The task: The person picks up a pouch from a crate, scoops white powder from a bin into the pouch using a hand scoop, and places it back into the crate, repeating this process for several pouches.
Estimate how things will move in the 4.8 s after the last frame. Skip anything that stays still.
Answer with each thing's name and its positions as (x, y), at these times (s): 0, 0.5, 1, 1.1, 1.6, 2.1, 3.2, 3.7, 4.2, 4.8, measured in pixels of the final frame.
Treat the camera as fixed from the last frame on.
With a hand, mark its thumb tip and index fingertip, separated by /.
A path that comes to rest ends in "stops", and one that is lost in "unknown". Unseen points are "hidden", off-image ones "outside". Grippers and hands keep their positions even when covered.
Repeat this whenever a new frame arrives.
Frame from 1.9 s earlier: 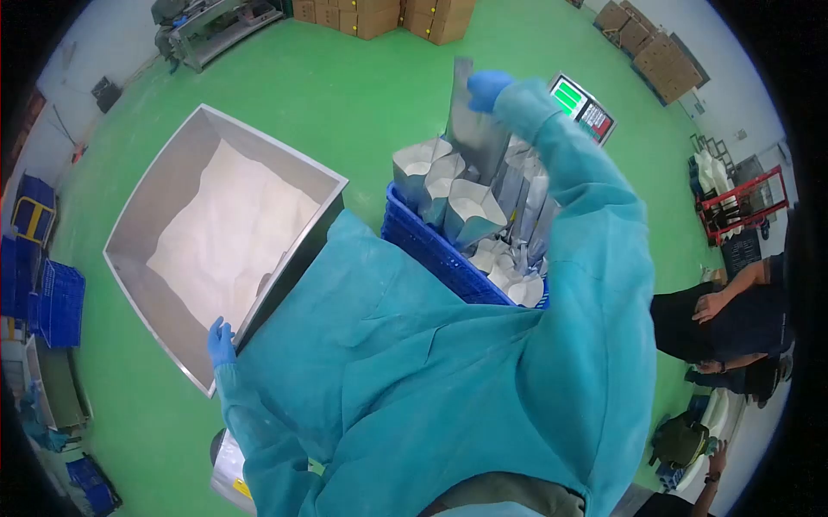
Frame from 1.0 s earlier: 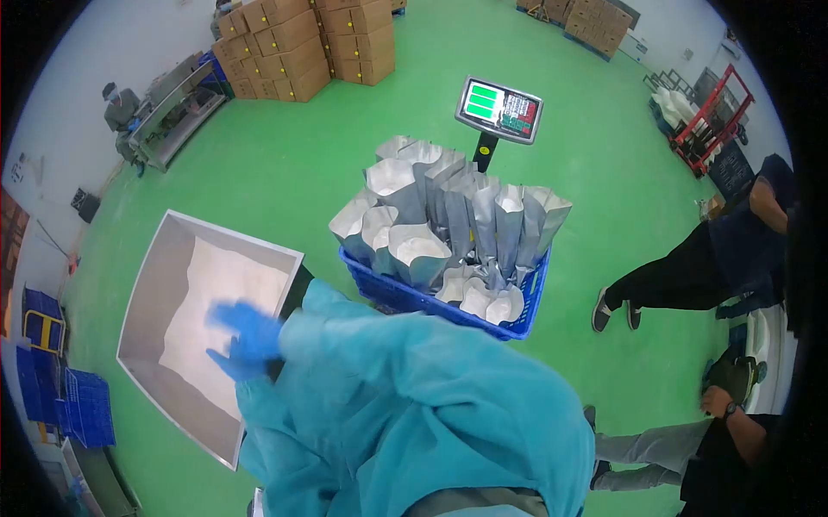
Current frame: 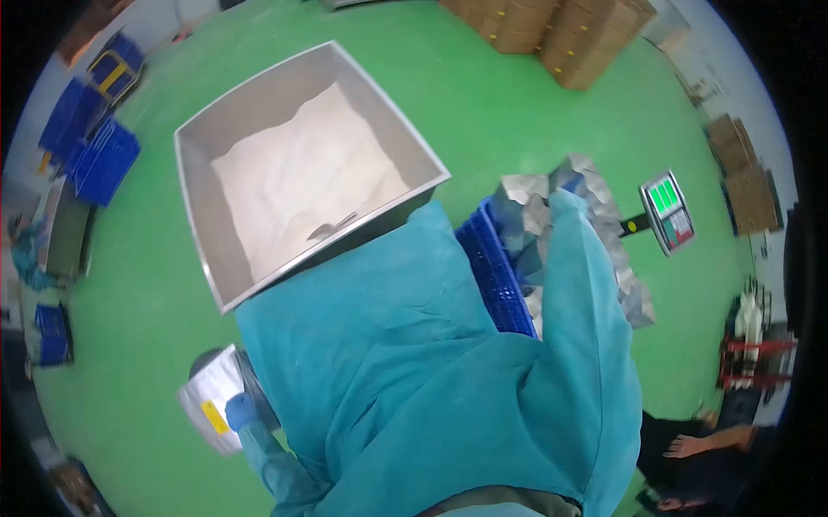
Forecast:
silver foil pouch: (215, 399) (219, 398) (215, 399) (220, 395) (276, 307) (332, 267) (195, 206) hidden hidden (215, 210)
metal hand scoop: (329, 229) (329, 229) (329, 229) (329, 229) hidden hidden (320, 235) (242, 152) (271, 235) (299, 178)
left hand: (246, 395)/(248, 400) (240, 391)/(243, 395) (234, 387)/(235, 390) (241, 368)/(241, 373) (266, 308)/(258, 309) (391, 316)/(383, 309) (191, 235)/(184, 234) unknown
right hand: (556, 183)/(556, 188) (530, 137)/(533, 146) (319, 202)/(324, 200) (300, 250)/(306, 248) (311, 287)/(316, 279) (323, 309)/(315, 297) (319, 219)/(331, 216) (247, 155)/(252, 152) (280, 223)/(277, 222) (303, 179)/(308, 176)

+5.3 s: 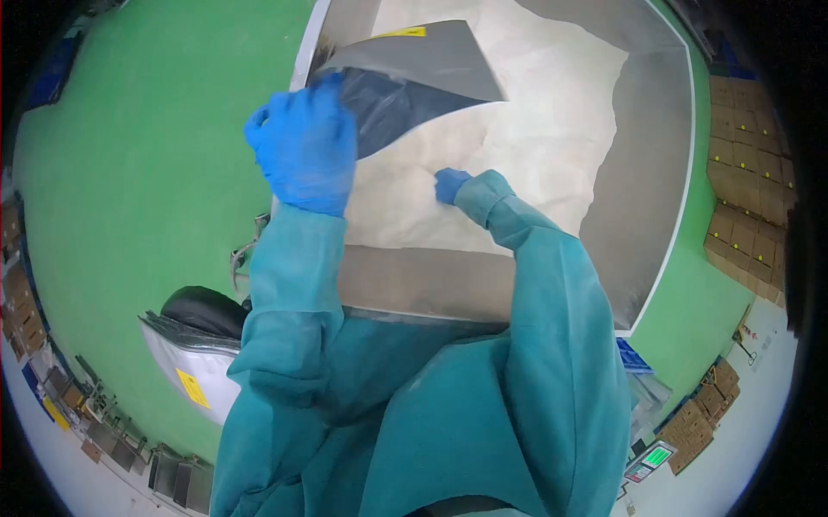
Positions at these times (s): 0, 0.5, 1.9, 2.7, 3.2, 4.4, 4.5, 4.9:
silver foil pouch: (404, 85) (435, 96) (430, 107) (419, 84) (425, 94) stops
metal hand scoop: (420, 181) (508, 131) (483, 172) (519, 149) hidden (476, 148) (428, 166) (415, 196)
left hand: (340, 104)/(339, 84) (425, 113)/(418, 101) (407, 120)/(404, 83) (399, 112)/(383, 87) (426, 131)/(385, 85) (398, 106)/(387, 80) stops
right hand: (440, 189)/(441, 184) (569, 146)/(574, 152) (533, 179)/(532, 172) (547, 150)/(564, 145) (427, 196)/(427, 192) (490, 148)/(502, 143) (435, 177)/(445, 170) (445, 194)/(443, 187)

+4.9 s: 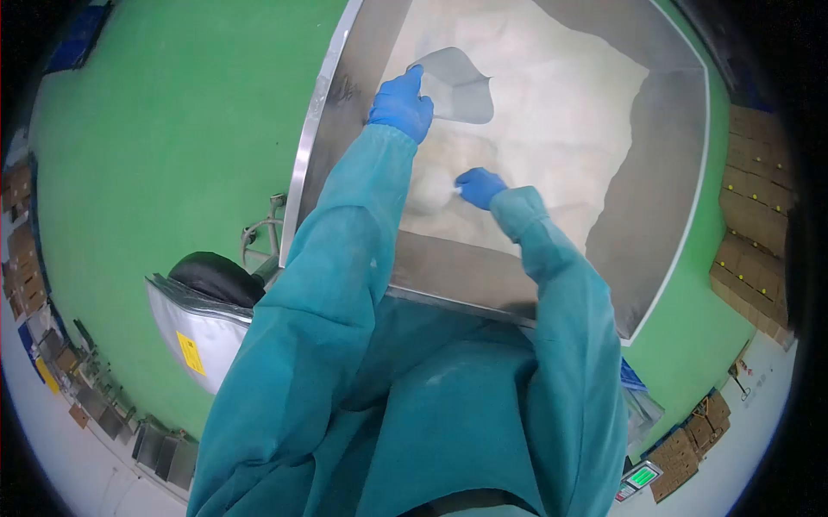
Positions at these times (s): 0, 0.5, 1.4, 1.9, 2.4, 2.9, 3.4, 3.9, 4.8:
silver foil pouch: (453, 88) (438, 84) (452, 94) (451, 95) (472, 102) (545, 410) outside outside outside
metal hand scoop: (431, 190) (489, 82) (516, 178) (568, 101) (497, 192) stops
left hand: (422, 98)/(416, 70) (424, 97)/(421, 68) (426, 98)/(418, 71) (425, 101)/(419, 74) (409, 104)/(403, 106) (429, 293)/(433, 297) (505, 444)/(539, 406) (505, 397)/(524, 377) (545, 443)/(561, 418)
right hand: (460, 189)/(459, 183) (544, 77)/(553, 63) (561, 191)/(573, 195) (571, 125)/(590, 126) (483, 95)/(490, 93) (540, 357)/(550, 334) outside/(577, 498) outside outside/(578, 512)

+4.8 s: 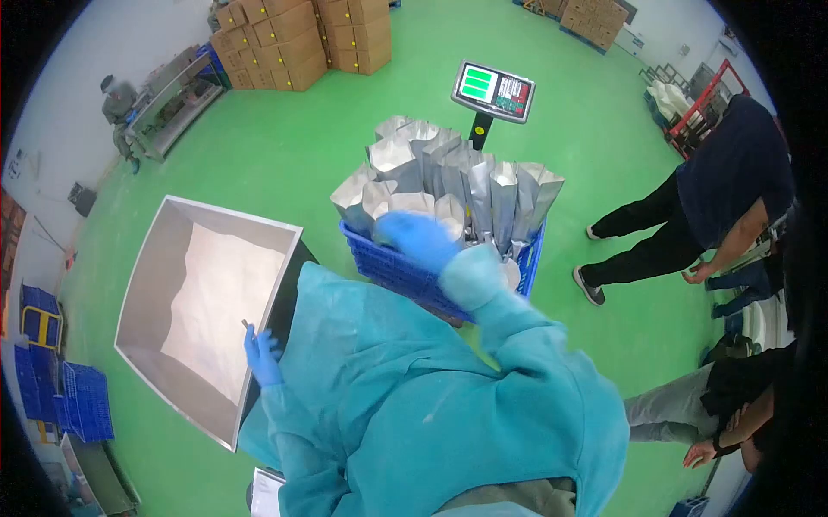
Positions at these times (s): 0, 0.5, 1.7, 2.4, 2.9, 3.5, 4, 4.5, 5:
silver foil pouch: (267, 495) (267, 495) (217, 439) (201, 349) (164, 380) (171, 386) (194, 361) (203, 358) (200, 366)
metal hand scoop: (247, 327) (247, 327) (247, 327) (251, 341) (255, 352) (242, 370) (260, 365) (190, 341) (228, 326)
left hand: (259, 337)/(254, 327) (233, 412)/(236, 400) (233, 463)/(233, 471) (205, 367)/(202, 367) (167, 396)/(158, 394) (173, 397)/(164, 395) (197, 380)/(193, 377) (205, 363)/(204, 365) (203, 377)/(200, 375)
right hand: (388, 238)/(384, 228) (260, 337)/(254, 316) (251, 423)/(252, 413) (215, 364)/(210, 358) (241, 343)/(241, 334) (243, 355)/(244, 351) (257, 357)/(256, 351) (182, 329)/(182, 322) (219, 317)/(220, 318)

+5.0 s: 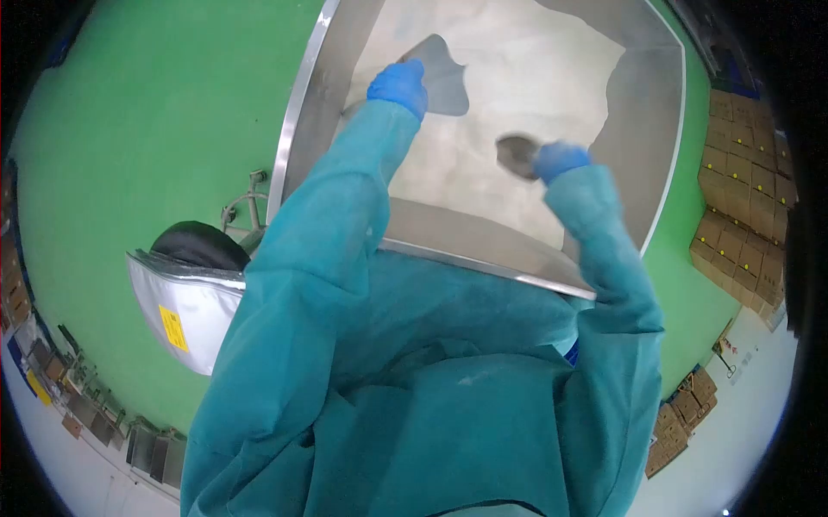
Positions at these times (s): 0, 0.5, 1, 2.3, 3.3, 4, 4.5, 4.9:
silver foil pouch: (437, 79) (443, 80) (433, 66) (425, 60) (430, 67) (432, 68) (431, 69) (458, 257)
metal hand scoop: (519, 155) (445, 182) (482, 80) (498, 85) (468, 163) (516, 137) (463, 178) (463, 178)
left hand: (414, 88)/(413, 73) (419, 90)/(421, 72) (417, 85)/(421, 69) (403, 80)/(406, 58) (400, 72)/(401, 53) (402, 80)/(406, 67) (387, 71)/(388, 73) (408, 239)/(408, 242)
right hand: (551, 166)/(544, 160) (456, 178)/(459, 178) (542, 87)/(548, 86) (557, 93)/(559, 92) (503, 165)/(513, 166) (534, 146)/(546, 145) (482, 66)/(487, 61) (517, 292)/(522, 274)

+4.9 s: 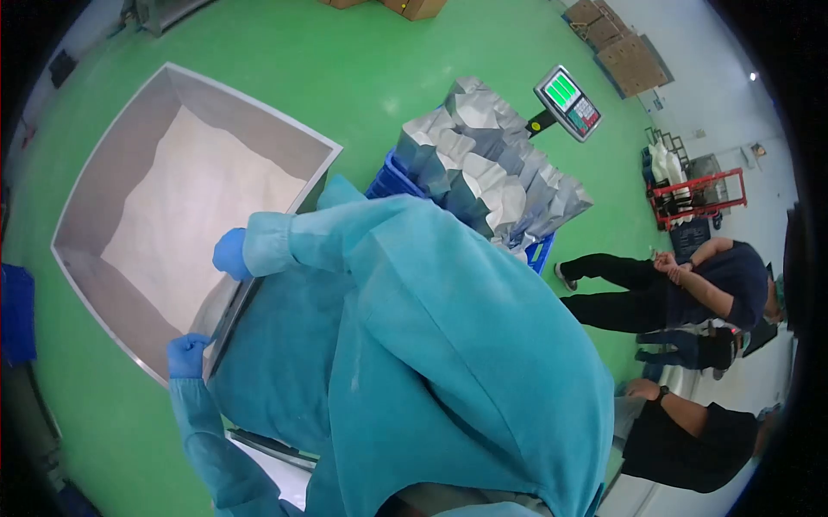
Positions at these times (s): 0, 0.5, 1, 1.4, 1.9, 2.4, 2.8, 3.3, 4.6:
silver foil pouch: (222, 310) (213, 266) (596, 201) (501, 236) (518, 227) (518, 227) hidden hidden hidden
silver foil pouch: (278, 472) (278, 472) (278, 472) (278, 472) (278, 472) (278, 472) (267, 502) (265, 500) (210, 465)
left hand: (200, 340)/(204, 340) (149, 356)/(131, 333) (235, 291)/(227, 271) (251, 286)/(243, 265) (339, 263)/(329, 241) (191, 406)/(171, 411) (293, 477)/(290, 484) (278, 476)/(290, 479) (247, 466)/(246, 460)
right hand: (238, 277)/(230, 271) (272, 275)/(277, 262) (601, 154)/(607, 146) (503, 211)/(505, 210) (486, 243)/(475, 235) (287, 266)/(278, 238) (277, 226)/(279, 213) (286, 240)/(290, 221) (245, 395)/(238, 384)

